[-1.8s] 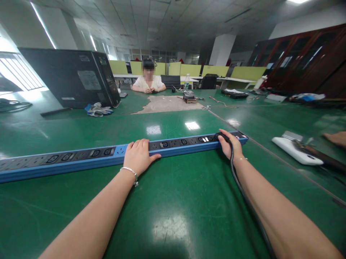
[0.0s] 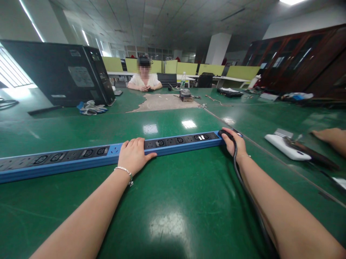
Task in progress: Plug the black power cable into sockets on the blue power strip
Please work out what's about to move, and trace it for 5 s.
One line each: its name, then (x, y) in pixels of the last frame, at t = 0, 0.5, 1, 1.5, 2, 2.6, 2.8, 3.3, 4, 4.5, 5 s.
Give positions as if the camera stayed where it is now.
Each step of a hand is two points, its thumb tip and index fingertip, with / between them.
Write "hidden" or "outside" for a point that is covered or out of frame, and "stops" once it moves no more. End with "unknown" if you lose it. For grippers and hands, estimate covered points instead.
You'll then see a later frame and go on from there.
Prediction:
black power cable with plug: (242, 183) (241, 182) (241, 181) (237, 182) (235, 182) (232, 182) (239, 181) (217, 183) (207, 188) (206, 187) (187, 188)
right hand: (224, 135)/(223, 129) (223, 135)/(223, 129) (223, 130)/(222, 126) (217, 133)/(216, 129) (216, 136)/(215, 130) (219, 133)/(218, 129) (225, 127)/(224, 123) (193, 135)/(191, 130) (190, 140)/(187, 133) (193, 137)/(191, 131) (165, 138)/(164, 130)

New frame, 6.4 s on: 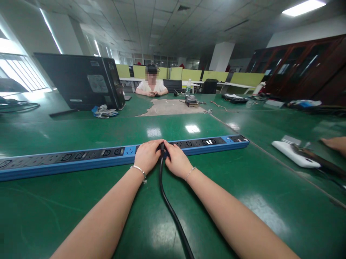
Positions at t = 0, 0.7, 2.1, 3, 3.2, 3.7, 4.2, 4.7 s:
black power cable with plug: (163, 194) (163, 195) (118, 204) (124, 203) (124, 201) (87, 202) (77, 212) (81, 215)
left hand: (161, 150)/(164, 141) (160, 148)/(163, 142) (127, 150)/(128, 143) (132, 152)/(132, 144) (133, 152)/(132, 145) (88, 141)/(85, 135) (92, 153)/(92, 145) (95, 157)/(95, 148)

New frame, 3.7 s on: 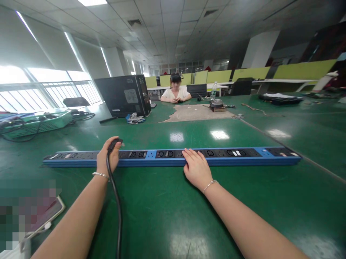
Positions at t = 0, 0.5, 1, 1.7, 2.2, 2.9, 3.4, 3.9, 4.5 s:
black power cable with plug: (117, 194) (110, 201) (112, 205) (111, 205) (111, 203) (111, 201) (138, 201) stops
left hand: (120, 144)/(119, 139) (123, 154)/(123, 147) (125, 157)/(125, 150) (124, 157)/(125, 150) (124, 157)/(125, 149) (127, 148)/(127, 142) (151, 153)/(152, 147) (151, 155)/(153, 148) (153, 156)/(154, 149)

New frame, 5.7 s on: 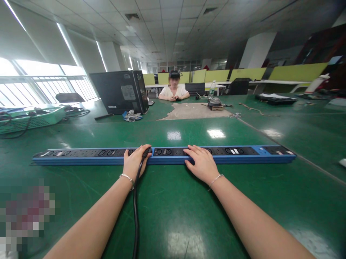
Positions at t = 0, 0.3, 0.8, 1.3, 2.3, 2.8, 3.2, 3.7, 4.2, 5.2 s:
black power cable with plug: (135, 198) (130, 199) (159, 201) (169, 206) (168, 203) (170, 203) (171, 205) (217, 207) (240, 213) (233, 212)
left hand: (150, 153)/(151, 147) (144, 146)/(143, 140) (176, 149)/(177, 142) (180, 150)/(180, 144) (183, 160)/(180, 145) (173, 157)/(171, 147) (173, 157)/(171, 147) (179, 160)/(171, 147) stops
right hand: (187, 160)/(184, 151) (187, 160)/(184, 151) (187, 160)/(185, 154) (187, 160)/(185, 153) (188, 161)/(181, 145) (175, 151)/(173, 145) (176, 152)/(174, 145) (205, 141)/(203, 134) (223, 146)/(220, 141) (219, 152)/(215, 145)

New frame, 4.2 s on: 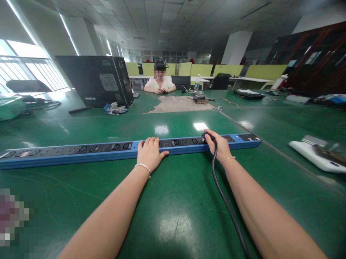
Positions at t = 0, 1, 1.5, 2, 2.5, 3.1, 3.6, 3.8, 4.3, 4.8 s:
black power cable with plug: (220, 190) (214, 190) (224, 187) (256, 185) (249, 186) (247, 185) (248, 184) (263, 183) (263, 183) (261, 185)
right hand: (207, 135)/(204, 131) (203, 141)/(200, 135) (217, 132)/(217, 125) (234, 134)/(232, 131) (230, 137)/(228, 132) (230, 139)/(228, 134) (231, 137)/(230, 133) (256, 131)/(255, 124) (242, 134)/(240, 131) (240, 138)/(238, 133)

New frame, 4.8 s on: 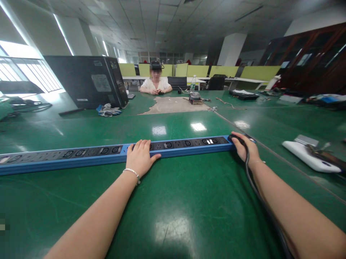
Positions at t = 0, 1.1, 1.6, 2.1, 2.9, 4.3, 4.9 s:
black power cable with plug: (255, 187) (255, 192) (249, 190) (248, 193) (247, 189) (213, 192) (212, 190)
right hand: (233, 139)/(231, 134) (231, 135)/(229, 131) (225, 137)/(223, 133) (224, 140)/(223, 134) (225, 139)/(224, 134) (197, 143)/(194, 137) (197, 143)/(194, 136)

